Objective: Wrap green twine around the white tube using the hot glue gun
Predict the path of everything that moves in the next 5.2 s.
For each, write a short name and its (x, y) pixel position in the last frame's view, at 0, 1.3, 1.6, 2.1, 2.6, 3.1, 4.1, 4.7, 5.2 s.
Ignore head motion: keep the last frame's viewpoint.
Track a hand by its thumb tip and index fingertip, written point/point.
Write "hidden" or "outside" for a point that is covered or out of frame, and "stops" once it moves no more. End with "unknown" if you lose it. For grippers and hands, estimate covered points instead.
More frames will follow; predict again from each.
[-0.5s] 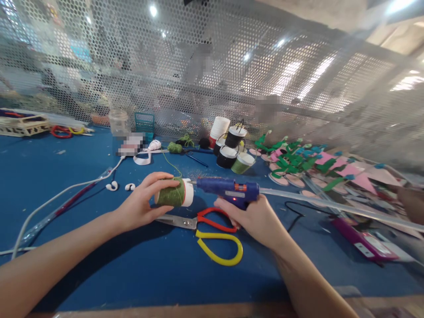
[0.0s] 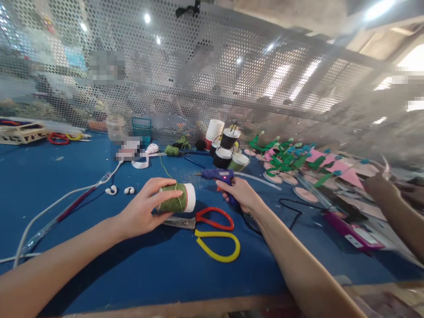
white tube wrapped in green twine: (177, 198) (184, 213) (184, 212) (185, 218) (188, 224) (189, 222) (185, 206) (176, 194) (175, 196)
blue hot glue gun: (219, 176) hidden (219, 185) stops
green twine strand: (165, 169) (192, 171) (197, 169) (196, 169) (190, 173) (185, 178) (179, 177) (172, 170) (172, 170)
left hand: (170, 206)/(182, 195) (178, 225)/(187, 196) (182, 221)/(183, 197) (182, 227)/(185, 203) (185, 235)/(188, 208) (185, 239)/(189, 206) (184, 221)/(181, 193) (178, 199)/(175, 186) (178, 199)/(176, 187)
right hand: (215, 180)/(221, 188) (198, 181)/(203, 187) (205, 176)/(210, 182) (204, 173)/(210, 180) (197, 173)/(204, 180) (191, 181)/(198, 187) (195, 177)/(194, 190) (185, 202)/(186, 204) (188, 199)/(185, 204)

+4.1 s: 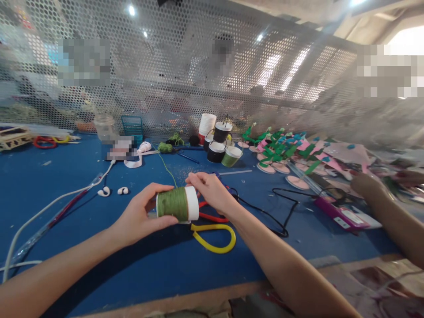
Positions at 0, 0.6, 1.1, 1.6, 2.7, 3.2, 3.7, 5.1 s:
white tube wrapped in green twine: (178, 204) (168, 192) (168, 194) (169, 195) (176, 206) (176, 214) (176, 212) (172, 199)
blue hot glue gun: (221, 183) (221, 183) (221, 183) (221, 183) (221, 183) (221, 183) hidden (211, 179)
green twine strand: (171, 175) (158, 166) stops
left hand: (177, 218)/(173, 191) (170, 197)/(168, 184) (171, 198)/(168, 186) (171, 201)/(169, 187) (176, 222)/(178, 190) (175, 226)/(180, 193) (175, 223)/(178, 196) (170, 210)/(172, 187)
right hand: (186, 174)/(187, 187) (178, 199)/(179, 201) (181, 196)/(178, 201) (181, 200)/(177, 202) (189, 179)/(176, 187) (196, 174)/(169, 186) (191, 177)/(186, 180) (220, 189)/(217, 187)

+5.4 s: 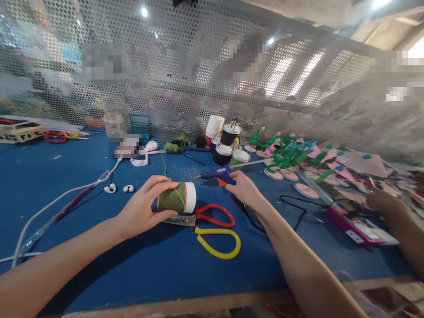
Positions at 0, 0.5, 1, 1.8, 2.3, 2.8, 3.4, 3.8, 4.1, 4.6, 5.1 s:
white tube wrapped in green twine: (178, 197) (172, 192) (170, 191) (172, 191) (173, 192) (174, 194) (175, 194) (172, 191) stops
blue hot glue gun: (218, 174) (221, 185) (216, 193) (218, 191) (219, 190) (221, 189) (221, 189) (220, 192) stops
left hand: (174, 208)/(177, 185) (172, 201)/(172, 180) (172, 200)/(171, 179) (169, 199)/(174, 181) (167, 201)/(175, 185) (166, 202)/(177, 189) (167, 201)/(176, 189) (169, 200)/(174, 184) (169, 200)/(173, 181) stops
right hand: (225, 186)/(224, 178) (213, 196)/(214, 200) (213, 201)/(217, 207) (215, 199)/(216, 204) (215, 198)/(213, 201) (216, 197)/(215, 202) (218, 196)/(215, 201) (217, 198)/(216, 204) (216, 200)/(213, 203) stops

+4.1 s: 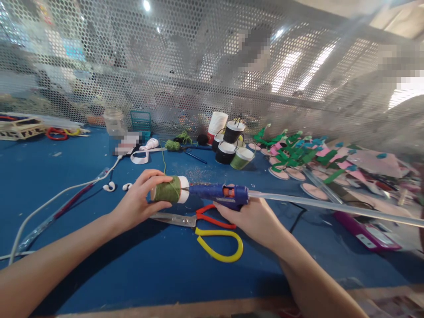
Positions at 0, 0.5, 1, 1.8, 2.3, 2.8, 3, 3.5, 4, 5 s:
white tube wrapped in green twine: (170, 189) (169, 188) (170, 189) (169, 189) (169, 189) (174, 192) (175, 194) (175, 195) (176, 195) (181, 210)
blue hot glue gun: (219, 193) (217, 195) (218, 193) (218, 194) (218, 194) (222, 189) (221, 188) (221, 180) (222, 174) (236, 183)
green twine strand: (164, 163) (164, 163) (164, 163) (164, 163) (164, 163) (164, 163) (164, 163) (164, 163) (164, 163) (172, 173)
left hand: (168, 199)/(173, 180) (169, 198)/(170, 177) (168, 198)/(171, 178) (170, 198)/(171, 178) (170, 199)/(170, 178) (166, 201)/(175, 188) (166, 200)/(177, 191) (167, 202)/(177, 190) (168, 204)/(177, 190) (173, 217)/(189, 209)
right hand: (217, 200)/(215, 204) (216, 205)/(215, 207) (217, 202)/(216, 206) (217, 202)/(217, 207) (217, 203)/(215, 207) (218, 197)/(217, 201) (218, 196)/(217, 201) (213, 192)/(223, 199) (224, 175)/(226, 186) (177, 186)/(181, 191)

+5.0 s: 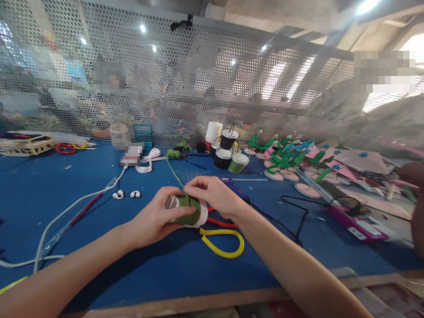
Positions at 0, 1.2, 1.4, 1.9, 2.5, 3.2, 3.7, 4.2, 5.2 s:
white tube wrapped in green twine: (187, 211) (190, 214) (187, 207) (186, 210) (189, 217) (192, 219) (195, 221) (195, 220) (192, 212)
green twine strand: (178, 178) (182, 173) (196, 164) (203, 161) (195, 168) (192, 170) (191, 169) (190, 170) (189, 175)
left hand: (180, 219)/(194, 210) (185, 226)/(187, 201) (186, 218)/(184, 193) (186, 216)/(181, 201) (187, 227)/(186, 203) (187, 237)/(190, 205) (187, 241)/(192, 207) (188, 238)/(193, 206) (184, 221)/(191, 195)
right hand: (183, 189)/(187, 194) (183, 186)/(186, 191) (204, 169)/(205, 178) (217, 163)/(217, 172) (205, 170)/(207, 179) (199, 178)/(202, 184) (196, 179)/(199, 186) (193, 184)/(199, 192) (196, 186)/(202, 195)

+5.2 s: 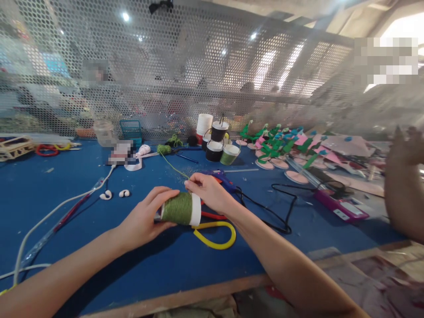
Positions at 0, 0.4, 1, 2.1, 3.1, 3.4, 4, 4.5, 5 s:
white tube wrapped in green twine: (182, 208) (181, 208) (188, 190) (188, 212) (184, 198) (174, 191) (170, 185) stops
blue hot glue gun: (222, 178) (222, 178) (222, 178) (222, 178) (212, 167) (216, 163) (211, 186) stops
green twine strand: (178, 171) (178, 167) (182, 162) (173, 172) (159, 164) stops
left hand: (174, 219)/(179, 192) (179, 212)/(177, 197) (183, 201)/(188, 178) (183, 221)/(188, 185) (177, 208)/(182, 186) (168, 199)/(174, 181) (167, 195)/(168, 177) (166, 195)/(169, 178) (167, 196)/(171, 179)
right hand: (184, 182)/(191, 191) (183, 182)/(191, 190) (192, 171)/(197, 179) (181, 195)/(186, 196) (220, 177)/(220, 172) (211, 179)/(210, 179) (206, 195)/(207, 195) (207, 196)/(208, 198) (208, 193)/(207, 194)

